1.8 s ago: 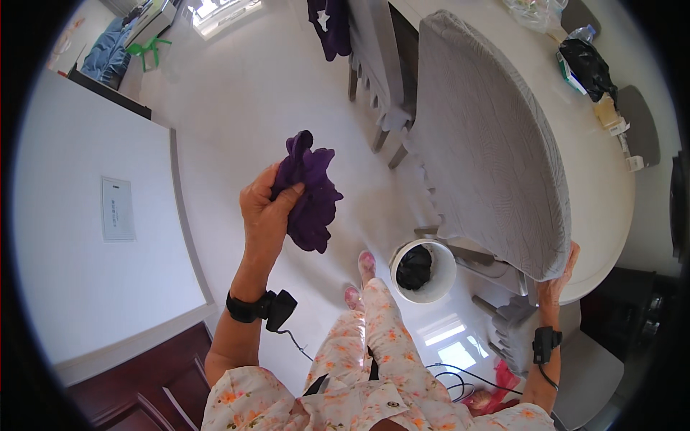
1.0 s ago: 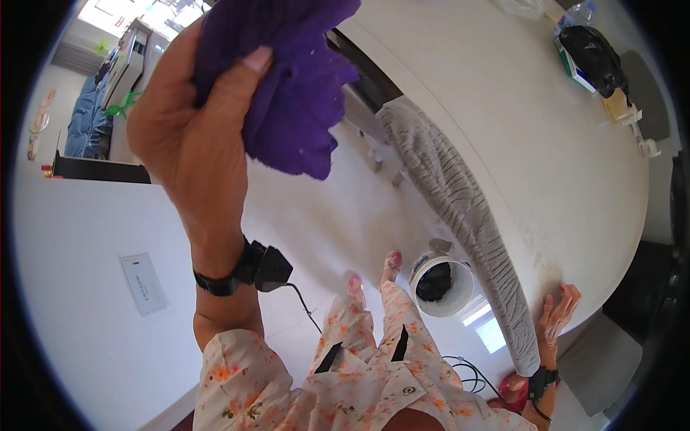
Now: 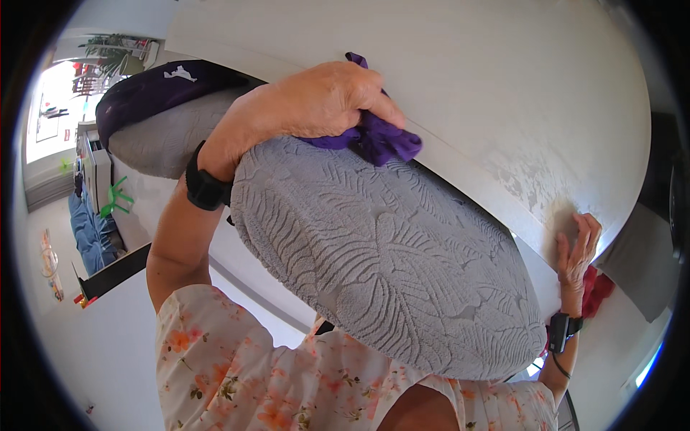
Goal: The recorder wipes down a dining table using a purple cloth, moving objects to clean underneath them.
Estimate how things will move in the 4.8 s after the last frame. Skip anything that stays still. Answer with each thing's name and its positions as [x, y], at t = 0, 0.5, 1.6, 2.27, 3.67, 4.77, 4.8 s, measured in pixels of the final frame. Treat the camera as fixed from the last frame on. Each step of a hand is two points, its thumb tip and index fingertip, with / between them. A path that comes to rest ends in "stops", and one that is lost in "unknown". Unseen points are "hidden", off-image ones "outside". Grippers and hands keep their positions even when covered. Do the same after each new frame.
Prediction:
purple cleaning cloth: [372, 131] [315, 66] [315, 66] [289, 120] [127, 147] [179, 29] [183, 27]
left hand: [350, 114]/[398, 120] [294, 56]/[313, 48] [283, 72]/[308, 42] [292, 166]/[277, 130] [119, 155]/[113, 138] [172, 34]/[177, 24] [175, 32]/[180, 22]
right hand: [563, 234]/[577, 214] [566, 235]/[580, 217] [570, 232]/[584, 213] [571, 231]/[584, 211] [517, 293]/[551, 276] [372, 289]/[392, 270] [367, 289]/[388, 270]

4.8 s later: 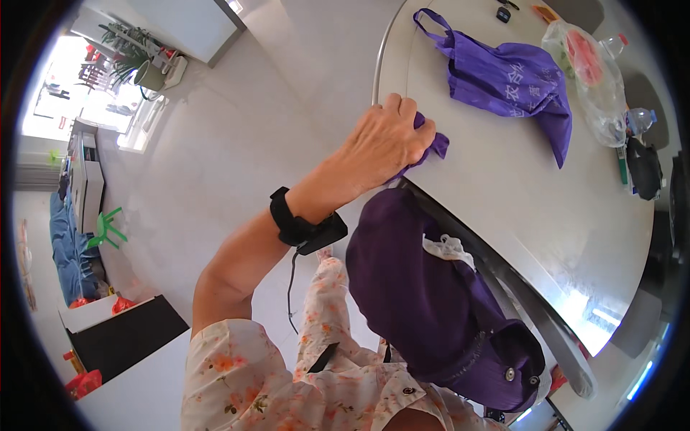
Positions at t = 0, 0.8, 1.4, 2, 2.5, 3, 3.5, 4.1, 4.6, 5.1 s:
purple cleaning cloth: [430, 144] [413, 85] [404, 59] [421, 15] [412, 16] [429, 1] outside [423, 6] [416, 3] [402, 11]
left hand: [405, 138]/[422, 128] [402, 100]/[416, 84] [394, 71]/[406, 61] [419, 19]/[423, 12] [400, 23]/[415, 17] [415, 5]/[426, 2] [418, 1]/outside [407, 7]/[424, 4] [404, 3]/[417, 3] [391, 8]/[406, 10]
right hand: [473, 385]/[488, 369] [399, 380]/[414, 365] [337, 327]/[350, 307] [320, 203]/[336, 184] [351, 137]/[373, 128] [396, 92]/[437, 102] [391, 95]/[435, 108] [388, 90]/[432, 110] [385, 92]/[429, 112] [380, 93]/[425, 105]

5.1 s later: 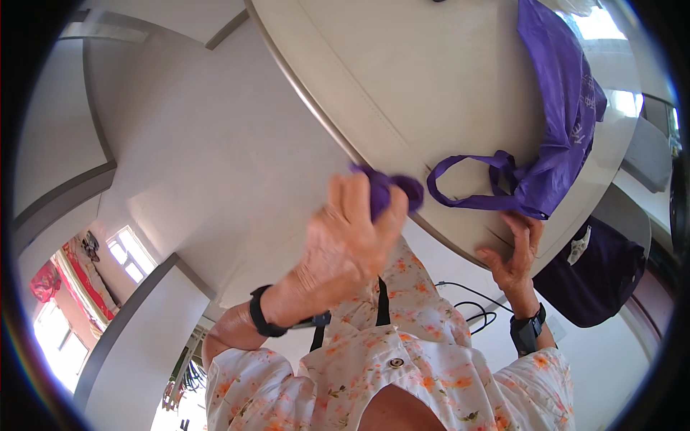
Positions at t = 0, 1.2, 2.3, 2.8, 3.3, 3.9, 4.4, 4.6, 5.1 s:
purple cleaning cloth: [386, 192] [353, 85] outside outside outside outside outside stops
left hand: [368, 205]/[385, 185] [351, 115]/[354, 104] outside outside outside outside outside outside outside
right hand: [474, 253]/[502, 214] [469, 260]/[494, 226] [400, 165]/[431, 127] [399, 171]/[434, 137] [392, 177]/[425, 140] [393, 188]/[425, 152] [348, 69]/[383, 27] [343, 40]/outside [330, 19]/outside

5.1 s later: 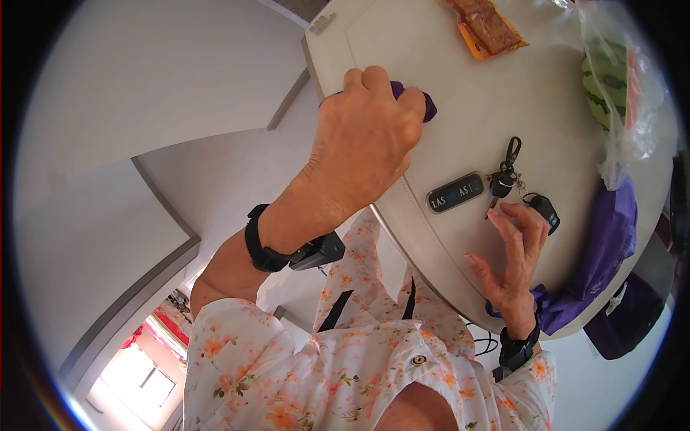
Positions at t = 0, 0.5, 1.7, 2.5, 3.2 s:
purple cleaning cloth: [401, 96] [407, 86] [399, 75] [415, 141] [408, 104]
bunch of keys with black fob and tag: [500, 185] [500, 185] [528, 181] [593, 179] [603, 183]
left hand: [387, 134]/[392, 117] [389, 117]/[391, 107] [386, 106]/[388, 92] [407, 158]/[413, 153] [399, 132]/[402, 125]
right hand: [468, 255]/[494, 215] [463, 251]/[490, 210] [503, 206]/[520, 169] [554, 199]/[578, 172] [506, 106]/[529, 50]

